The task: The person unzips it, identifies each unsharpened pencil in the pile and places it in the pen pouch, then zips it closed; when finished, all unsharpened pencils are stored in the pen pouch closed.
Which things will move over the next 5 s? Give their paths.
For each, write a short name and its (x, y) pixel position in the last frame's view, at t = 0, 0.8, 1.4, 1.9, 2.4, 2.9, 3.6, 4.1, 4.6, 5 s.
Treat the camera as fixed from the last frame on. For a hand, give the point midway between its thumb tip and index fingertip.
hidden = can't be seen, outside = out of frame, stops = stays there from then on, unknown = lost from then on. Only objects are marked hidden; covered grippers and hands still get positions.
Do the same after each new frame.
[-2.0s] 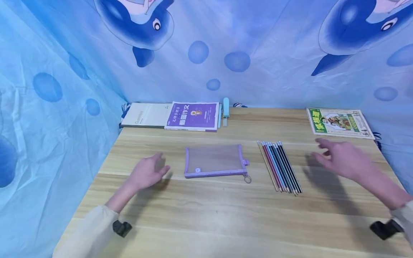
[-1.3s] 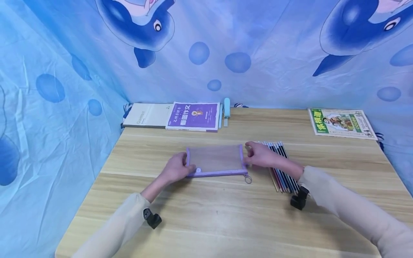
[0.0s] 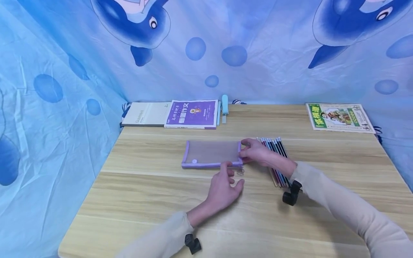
left hand: (235, 174) (233, 167) (230, 169) (230, 167) (232, 168) (232, 168) (203, 170) (178, 173) (185, 175) (213, 174)

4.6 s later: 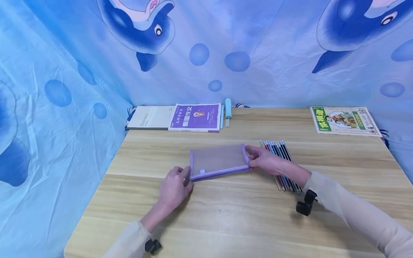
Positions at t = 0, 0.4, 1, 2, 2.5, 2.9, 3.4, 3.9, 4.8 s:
purple mesh pen pouch: (219, 162) (220, 161) (216, 165) (213, 171) (212, 172) (213, 171) (214, 168) stops
yellow unsharpened pencil: (276, 181) (276, 181) (276, 181) (276, 181) (266, 171) (256, 169) (234, 161) (224, 161) hidden
left hand: (188, 177) (216, 176) (218, 171) (213, 163) (214, 163) (215, 162) (215, 159) (215, 156) (216, 156)
right hand: (245, 156) (243, 154) (248, 148) (263, 160) (262, 159) (253, 155) (237, 146) (226, 152) (222, 155)

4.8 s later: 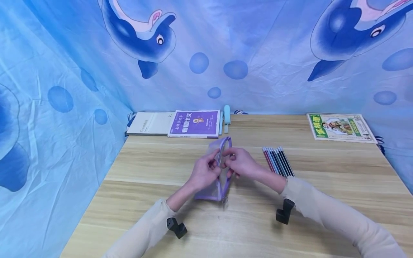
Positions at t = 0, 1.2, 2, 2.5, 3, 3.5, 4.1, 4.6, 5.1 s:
red unsharpened pencil: (269, 161) (269, 161) (269, 161) (271, 171) (269, 172) (269, 169) (241, 160) (227, 161) (225, 164)
right hand: (221, 160) (271, 165) (268, 163) (268, 162) (267, 166) (265, 163) (244, 153) (230, 156) (226, 162)

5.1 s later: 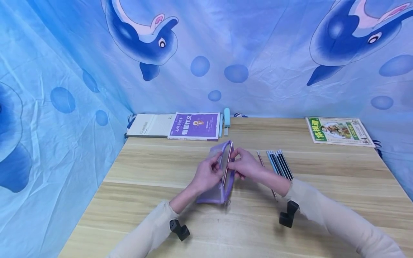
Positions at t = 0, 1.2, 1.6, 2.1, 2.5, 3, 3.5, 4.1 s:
dark unsharpened pencil: hidden (283, 178) (283, 178) (283, 178) (283, 177) (280, 176) (278, 175) (271, 166)
right hand: (226, 164) (266, 162) (276, 168) (278, 170) (276, 168) (275, 167) (273, 168) (267, 158)

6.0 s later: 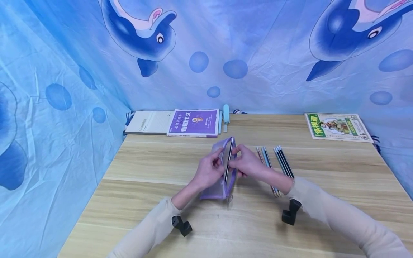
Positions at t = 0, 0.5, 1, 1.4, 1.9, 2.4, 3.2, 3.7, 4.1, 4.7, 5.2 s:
dark unsharpened pencil: (284, 161) (284, 161) (284, 161) (284, 161) (284, 161) (288, 171) (286, 170) (283, 168) (268, 166) (241, 161) (232, 161)
right hand: (228, 160) (230, 161) (269, 158) (282, 164) (284, 165) (283, 163) (282, 163) (281, 161) (270, 156) (242, 151) (233, 155)

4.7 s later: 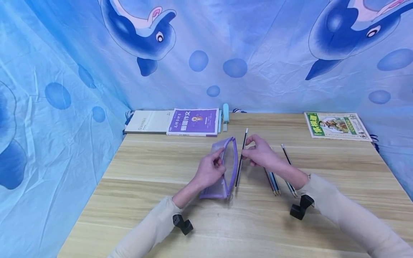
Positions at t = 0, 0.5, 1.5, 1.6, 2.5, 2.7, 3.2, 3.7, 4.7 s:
dark unsharpened pencil: (241, 158) (233, 160) hidden hidden (223, 173) (223, 172) hidden hidden hidden
dark unsharpened pencil: (288, 160) (288, 160) (288, 160) (288, 160) (288, 160) (290, 163) (289, 163) (278, 155) (236, 150)
right hand: (242, 150) (233, 154) (233, 158) (237, 157) (288, 156) (286, 158) (286, 159) (277, 151) (236, 147)

